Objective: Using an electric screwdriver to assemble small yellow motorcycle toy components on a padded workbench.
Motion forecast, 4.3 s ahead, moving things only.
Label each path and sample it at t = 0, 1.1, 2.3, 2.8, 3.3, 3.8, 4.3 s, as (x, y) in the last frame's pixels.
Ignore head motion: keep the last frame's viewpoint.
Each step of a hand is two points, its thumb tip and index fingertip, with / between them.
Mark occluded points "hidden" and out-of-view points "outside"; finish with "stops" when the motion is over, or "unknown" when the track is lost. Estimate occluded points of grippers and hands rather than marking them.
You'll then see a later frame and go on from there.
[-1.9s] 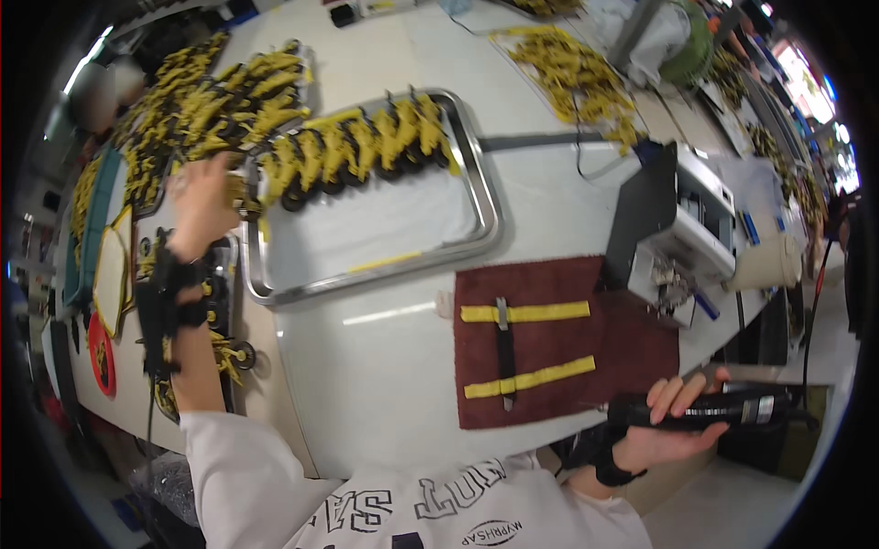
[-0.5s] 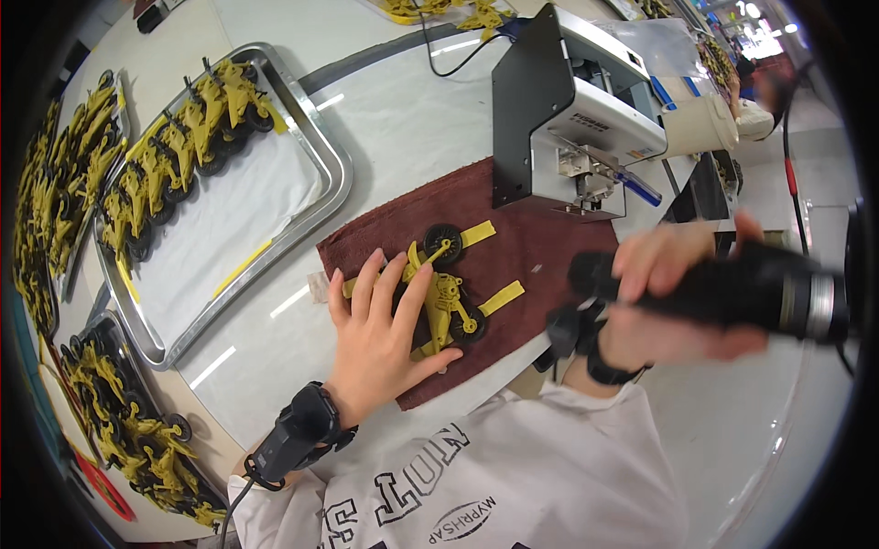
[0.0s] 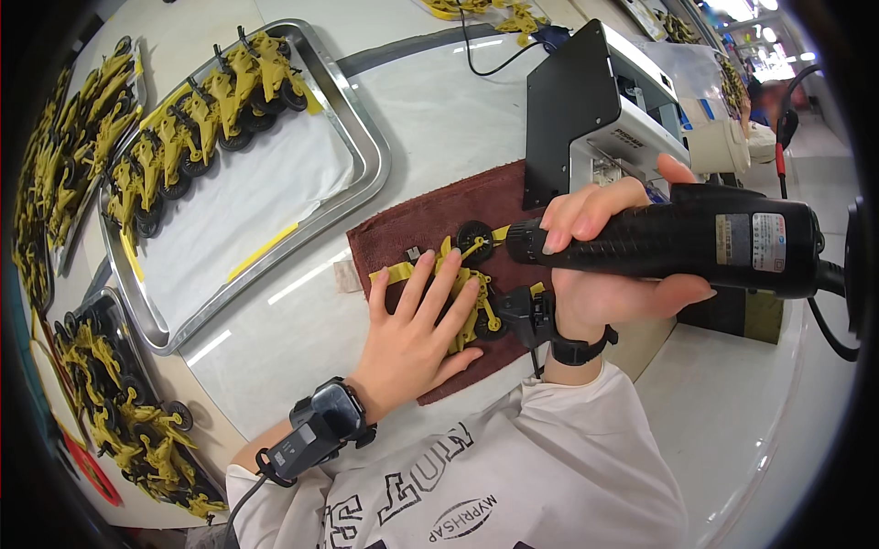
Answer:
black electric screwdriver: (666, 242) (749, 241) (673, 356) (735, 253) (645, 330) (635, 274) (747, 226)
right hand: (722, 317)/(664, 144) (792, 295)/(775, 181) (694, 457)/(743, 269) (783, 310)/(749, 190) (659, 422)/(648, 242) (635, 362)/(594, 209) (789, 268)/(751, 169)

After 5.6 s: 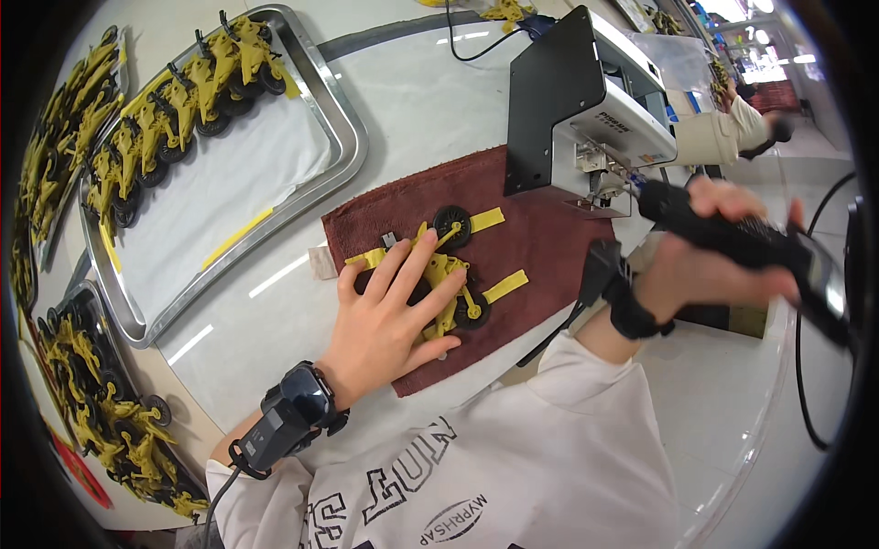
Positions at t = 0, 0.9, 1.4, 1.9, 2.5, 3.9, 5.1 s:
black electric screwdriver: (742, 247) (591, 400) (654, 365) (661, 288) (707, 315) (748, 249) (640, 260)
yellow toy motorcycle: (106, 183) (106, 183) (106, 183) (106, 183) hidden (440, 277) (436, 276)
right hand: (795, 306)/(783, 188) (531, 475)/(561, 339) (727, 414)/(710, 304) (769, 337)/(755, 244) (743, 355)/(731, 245) (791, 324)/(777, 190) (698, 369)/(619, 177)

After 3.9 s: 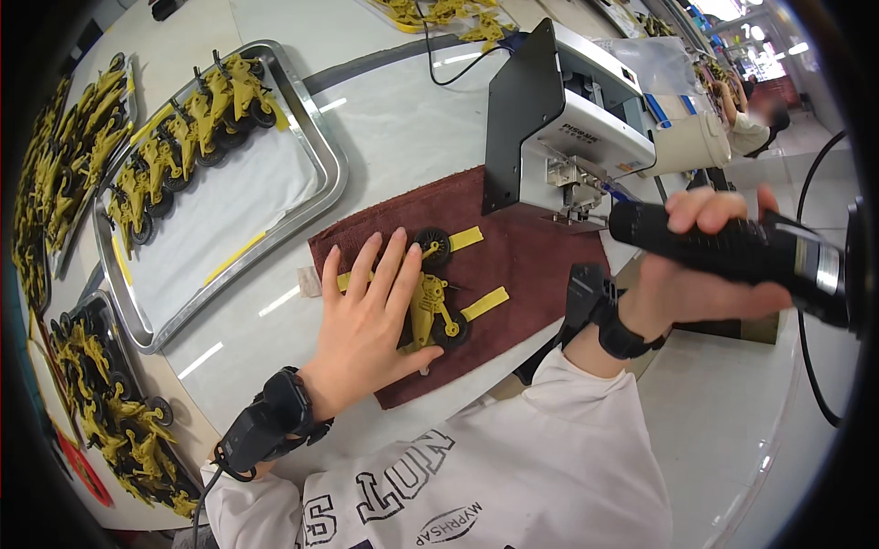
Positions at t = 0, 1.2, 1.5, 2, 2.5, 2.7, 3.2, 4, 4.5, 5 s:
black electric screwdriver: (731, 251) (592, 272) (585, 271) (576, 286) (713, 214) (689, 249) (558, 303) (519, 271) (629, 348) (597, 306)
left hand: (428, 350)/(418, 248) (434, 357)/(425, 300) (432, 356)/(424, 301) (434, 356)/(428, 302) (432, 355)/(425, 299) (427, 355)/(421, 303) stops
right hand: (783, 330)/(760, 184) (664, 385)/(567, 189) (657, 354)/(560, 181) (600, 390)/(523, 230) (776, 256)/(730, 144) (764, 330)/(703, 177) (595, 419)/(522, 176) (548, 408)/(468, 186) (658, 477)/(659, 251) (661, 423)/(616, 176)

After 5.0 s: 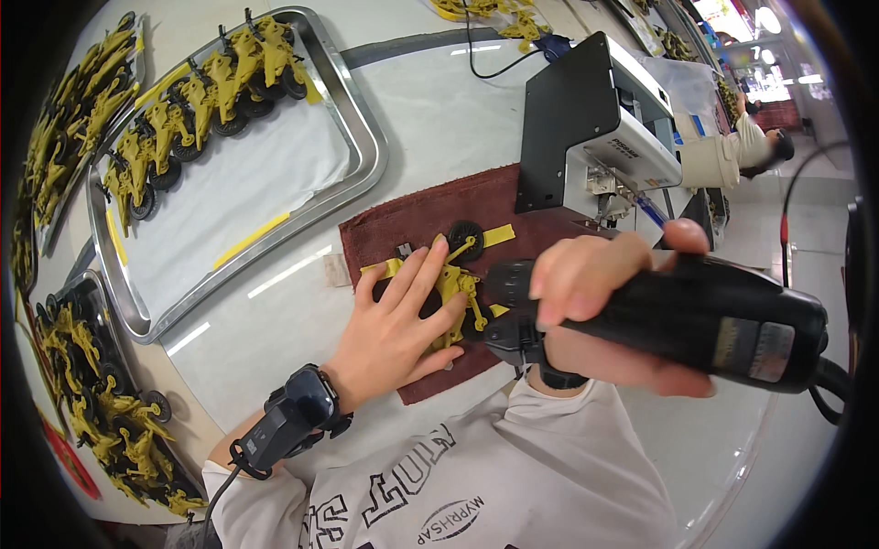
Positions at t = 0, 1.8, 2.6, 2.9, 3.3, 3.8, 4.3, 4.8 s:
black electric screwdriver: (662, 313) (707, 326) (640, 212) (639, 209) (752, 260) (640, 419) (598, 396) (718, 345)
right hand: (699, 413)/(693, 207) (740, 406)/(729, 250) (673, 285)/(584, 149) (662, 296)/(572, 149) (792, 305)/(763, 196) (632, 498)/(644, 371) (582, 479)/(552, 349) (753, 433)/(780, 276)

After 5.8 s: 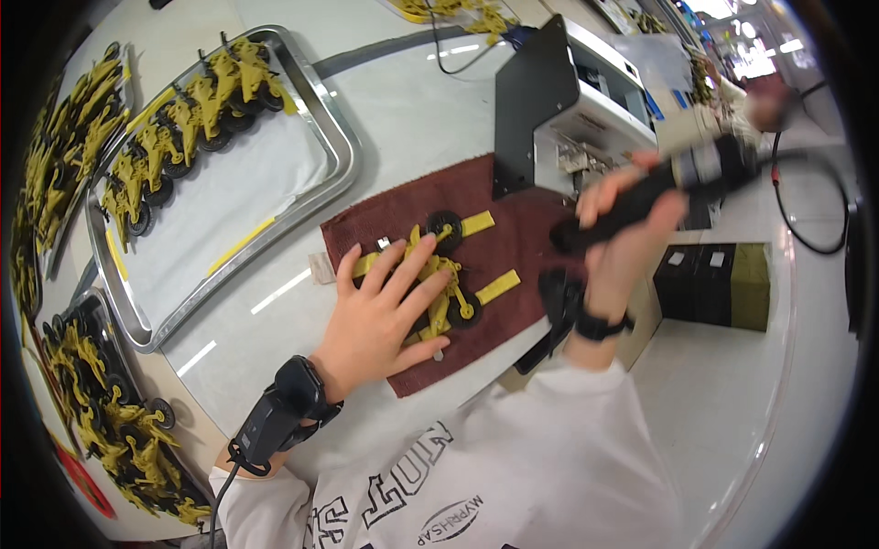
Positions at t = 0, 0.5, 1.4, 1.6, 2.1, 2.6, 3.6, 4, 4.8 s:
black electric screwdriver: (657, 192) (683, 279) (665, 274) (656, 321) (624, 319) (624, 314) (625, 331) (608, 328) (633, 276)
yellow toy motorcycle: (430, 274) (438, 274) (439, 274) (438, 276) (438, 280) (439, 278) (435, 279) (433, 271) (140, 398)
left hand: (444, 340)/(444, 276) (454, 339)/(451, 276) (452, 337)/(451, 277) (447, 338)/(440, 293) (437, 331)/(428, 321) (438, 330)/(436, 317) (450, 343)/(453, 268) (448, 317)/(442, 249) (175, 416)/(105, 402)
right hand: (695, 199)/(633, 153) (727, 348)/(698, 215) (718, 314)/(676, 213) (725, 386)/(698, 249) (705, 381)/(659, 238) (705, 372)/(658, 235) (637, 415)/(612, 275) (611, 406)/(575, 277) (740, 291)/(703, 231)

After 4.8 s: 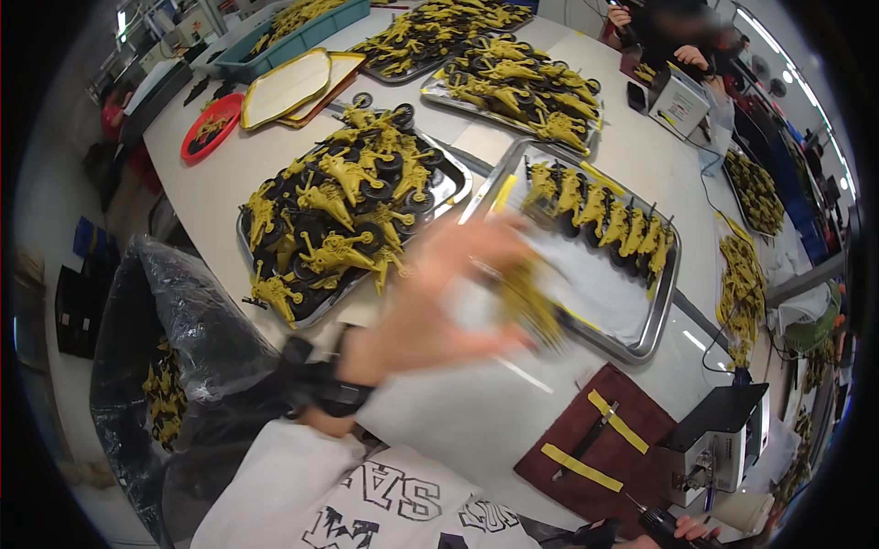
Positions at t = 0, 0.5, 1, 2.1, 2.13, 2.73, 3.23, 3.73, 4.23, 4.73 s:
black electric screwdriver: (666, 531) (678, 542) outside outside outside (696, 536) (674, 534) (671, 526) (749, 508) (700, 504)
yellow toy motorcycle: (543, 187) (543, 187) (532, 179) (604, 442) stops
left hand: (502, 326)/(507, 258) (504, 204)/(555, 129) (511, 206)/(534, 146) (570, 473)/(629, 427) (568, 474)/(629, 426) (571, 471)/(616, 442) unknown
right hand: outside/(717, 532) outside/(709, 522) outside/(695, 537) unknown

